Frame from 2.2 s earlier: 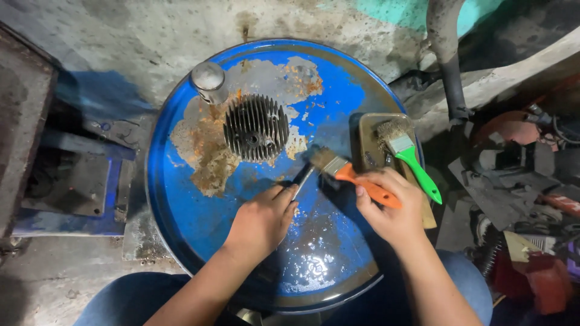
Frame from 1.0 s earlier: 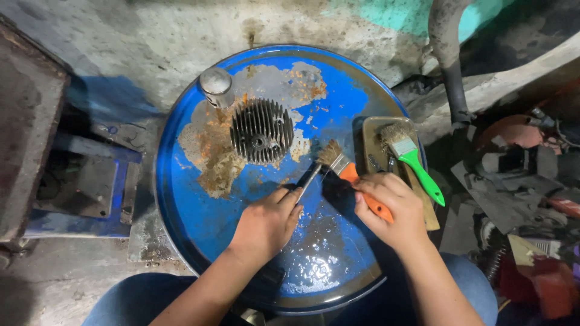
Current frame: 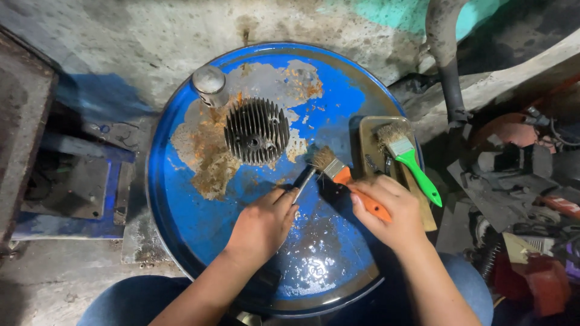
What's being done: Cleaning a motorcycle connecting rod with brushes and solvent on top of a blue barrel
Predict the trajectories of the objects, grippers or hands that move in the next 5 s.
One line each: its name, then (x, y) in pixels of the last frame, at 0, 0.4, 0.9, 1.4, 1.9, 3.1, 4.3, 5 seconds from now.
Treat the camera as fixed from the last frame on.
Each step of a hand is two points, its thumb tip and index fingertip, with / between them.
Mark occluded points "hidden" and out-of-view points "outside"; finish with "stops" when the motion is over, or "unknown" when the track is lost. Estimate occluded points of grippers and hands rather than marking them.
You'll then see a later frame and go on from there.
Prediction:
orange-handled paintbrush: (347, 180) (346, 181) (338, 201) (344, 183) (340, 198) (352, 175) (355, 175) (358, 170)
right hand: (351, 196)/(350, 189) (349, 195)/(348, 190) (344, 204)/(340, 204) (346, 193)/(344, 192) (345, 202)/(341, 200) (354, 185)/(355, 179) (364, 181)/(361, 177) (359, 178)/(361, 175)

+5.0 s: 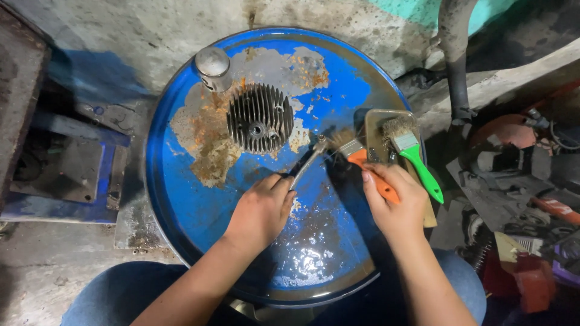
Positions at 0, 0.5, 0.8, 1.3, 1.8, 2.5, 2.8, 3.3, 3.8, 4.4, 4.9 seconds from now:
orange-handled paintbrush: (363, 163) (351, 173) (356, 170) (361, 162) (352, 170) (357, 164) (357, 163) (351, 169) (357, 165) (354, 169) (358, 165)
right hand: (364, 172)/(366, 168) (358, 179)/(357, 175) (366, 176)/(362, 173) (365, 172)/(365, 168) (354, 179)/(355, 173) (361, 174)/(361, 168) (362, 175)/(361, 168) (354, 182)/(355, 176) (359, 176)/(361, 170) stops

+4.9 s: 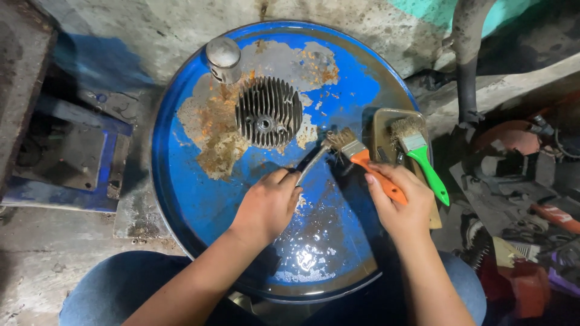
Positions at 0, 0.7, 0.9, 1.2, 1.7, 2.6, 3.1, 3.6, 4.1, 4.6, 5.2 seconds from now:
orange-handled paintbrush: (366, 163) (354, 168) (345, 177) (343, 184) (351, 175) (369, 165) (365, 164) (366, 164) (403, 157) (417, 161) (368, 171)
right hand: (368, 175)/(369, 169) (353, 182)/(357, 175) (350, 190)/(352, 183) (349, 197)/(349, 189) (353, 190)/(355, 182) (374, 176)/(375, 170) (369, 176)/(370, 168) (368, 174)/(370, 169) (411, 165)/(414, 165) (434, 159)/(427, 169) (379, 183)/(379, 176)

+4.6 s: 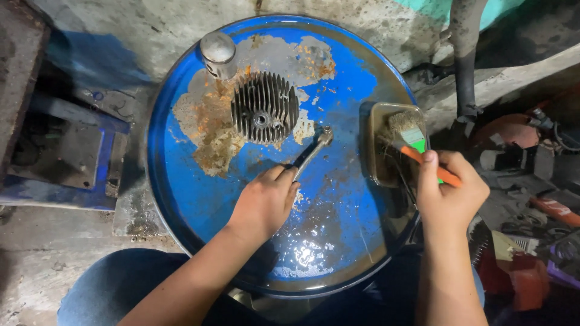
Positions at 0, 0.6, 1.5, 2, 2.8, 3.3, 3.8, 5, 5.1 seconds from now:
orange-handled paintbrush: (415, 155) (366, 166) (354, 167) (347, 177) (344, 189) (350, 177) (356, 170) (342, 180) (333, 196)
left hand: (296, 184)/(295, 170) (298, 184)/(296, 171) (297, 184)/(295, 171) (298, 183)/(296, 171) (293, 186)/(290, 180) (288, 184)/(287, 190) (288, 184)/(288, 187) (289, 163)/(276, 196) (288, 162)/(274, 196)
right hand: (432, 153)/(425, 163) (376, 178)/(377, 171) (361, 183)/(364, 173) (356, 187)/(355, 179) (352, 196)/(350, 188) (355, 189)/(356, 179) (364, 182)/(365, 175) (345, 197)/(345, 188) (338, 206)/(335, 200)

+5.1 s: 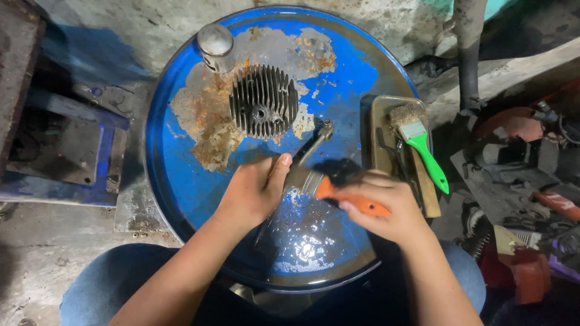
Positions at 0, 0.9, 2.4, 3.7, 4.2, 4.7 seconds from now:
orange-handled paintbrush: (333, 191) (367, 153) (383, 143) (434, 144) (429, 156) (438, 141)
metal connecting rod: (297, 167) (299, 165) (303, 158) (324, 108) (340, 131) (331, 131)
left hand: (287, 157)/(273, 192) (295, 179)/(289, 164) (303, 167)/(303, 154) (330, 120)/(324, 113) (349, 133)/(341, 126) (343, 136)/(331, 127)
right hand: (338, 202)/(335, 196) (366, 167)/(371, 160) (387, 155)/(389, 146) (494, 164)/(456, 147) (478, 192)/(458, 167) (487, 170)/(461, 152)

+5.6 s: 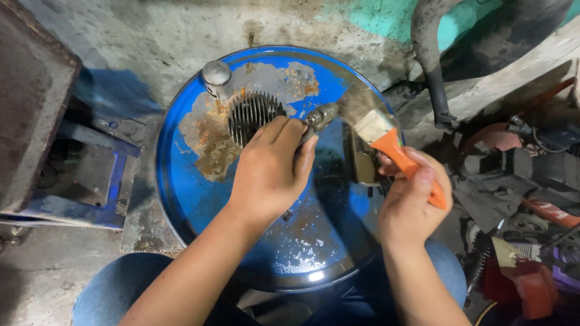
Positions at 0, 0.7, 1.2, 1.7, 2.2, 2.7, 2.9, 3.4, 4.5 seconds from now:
orange-handled paintbrush: (390, 145) (372, 151) (352, 154) (327, 159) (323, 172) (371, 149) (388, 146) (381, 145) (357, 153)
metal connecting rod: (305, 137) (300, 141) (277, 138) (265, 141) (262, 141) (263, 143) (264, 145) (264, 149) (268, 142)
left hand: (312, 139)/(304, 135) (304, 145)/(298, 141) (275, 117)/(270, 118) (248, 133)/(248, 120) (250, 133)/(252, 121) (267, 127)/(255, 127) (262, 128)/(256, 122) (258, 128)/(238, 153) (258, 124)/(262, 104)
right hand: (429, 171)/(411, 158) (407, 173)/(391, 163) (380, 153)/(362, 152) (345, 154)/(335, 155) (342, 162)/(328, 167) (380, 150)/(374, 148) (397, 144)/(396, 150) (386, 146)/(387, 147) (395, 158)/(377, 157)

